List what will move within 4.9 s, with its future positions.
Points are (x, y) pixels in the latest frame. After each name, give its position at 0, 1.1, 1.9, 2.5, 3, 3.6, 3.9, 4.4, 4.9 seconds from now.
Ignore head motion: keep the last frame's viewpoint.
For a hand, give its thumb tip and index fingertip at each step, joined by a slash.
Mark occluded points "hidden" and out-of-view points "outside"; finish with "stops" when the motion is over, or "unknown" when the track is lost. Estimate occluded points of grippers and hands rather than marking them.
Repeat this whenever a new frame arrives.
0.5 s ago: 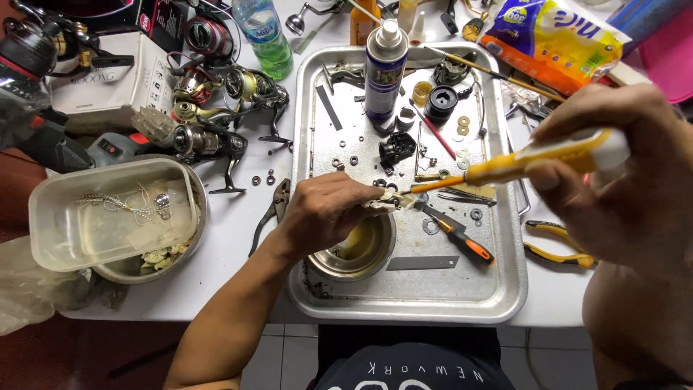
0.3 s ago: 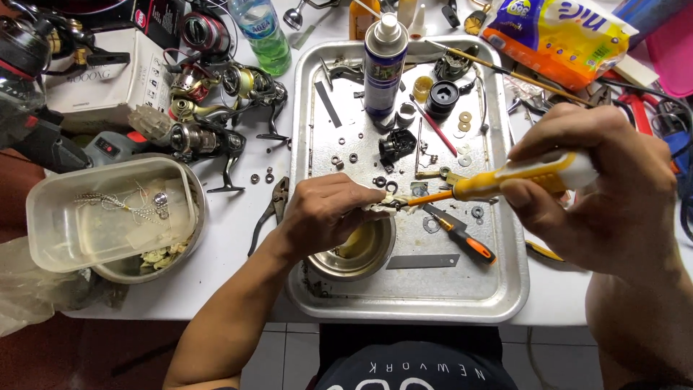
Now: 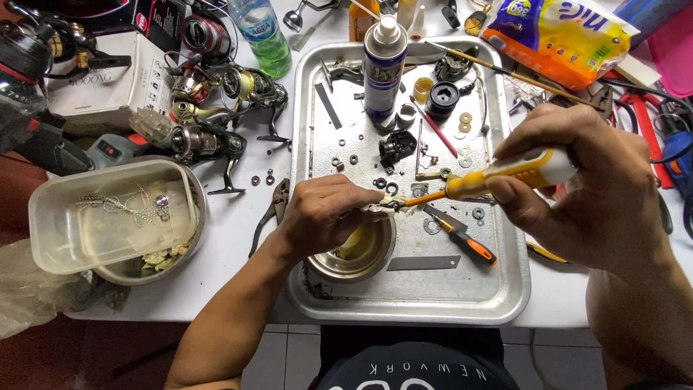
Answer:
yellow and white screwdriver with orange shaft: (484, 181) (471, 198) (468, 191) (471, 178) (474, 179) (466, 174) stops
small reel part wrapped in white tissue: (386, 206) (383, 209) (385, 210) (383, 217) (384, 220) stops
left hand: (382, 215)/(381, 198) (379, 213)/(380, 201) (383, 216)/(382, 204) (382, 219)/(382, 210) (379, 220)/(381, 214) (382, 228)/(382, 225) stops
right hand: (496, 181)/(513, 148) (482, 207)/(488, 177) (480, 206)/(478, 168) (482, 185)/(480, 144) (492, 161)/(471, 133) (493, 162)/(466, 131) (495, 168)/(469, 132) (494, 149)/(496, 151) (497, 145)/(523, 156)

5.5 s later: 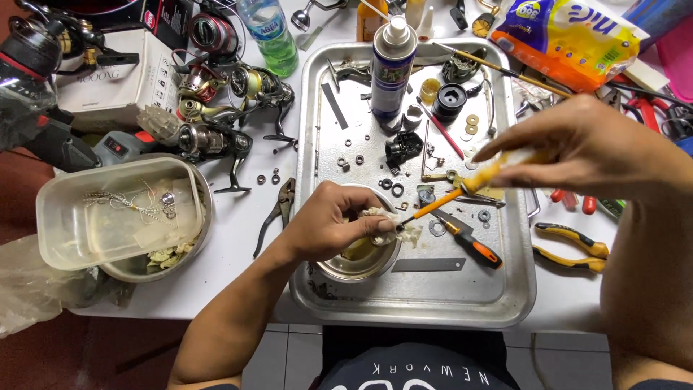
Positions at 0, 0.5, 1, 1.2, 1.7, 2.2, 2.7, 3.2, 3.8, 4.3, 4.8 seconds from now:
yellow and white screwdriver with orange shaft: (483, 178) (566, 124) (451, 210) (441, 229) (445, 210) hidden hidden hidden hidden hidden hidden
small reel part wrapped in white tissue: (389, 224) (396, 219) (404, 223) (399, 223) (406, 223) (412, 235) (415, 240) (416, 244) stops
left hand: (395, 227)/(387, 232) (390, 223)/(398, 217) (403, 222)/(405, 223) (400, 217)/(404, 222) (397, 215)/(406, 225) (406, 226)/(410, 234) (411, 231)/(414, 237) (413, 235)/(420, 241) (413, 241)/(418, 248) (414, 236)/(420, 237) (411, 249)/(423, 232)
right hand: (503, 184)/(482, 159) (575, 154)/(552, 119) (421, 217)/(420, 207) (415, 229)/(412, 223) (454, 221)/(428, 196) (443, 239)/(412, 199) (439, 244)/(410, 203) (441, 247)/(407, 210) (445, 250)/(405, 218) (445, 246)/(408, 214) (442, 251)/(413, 223)

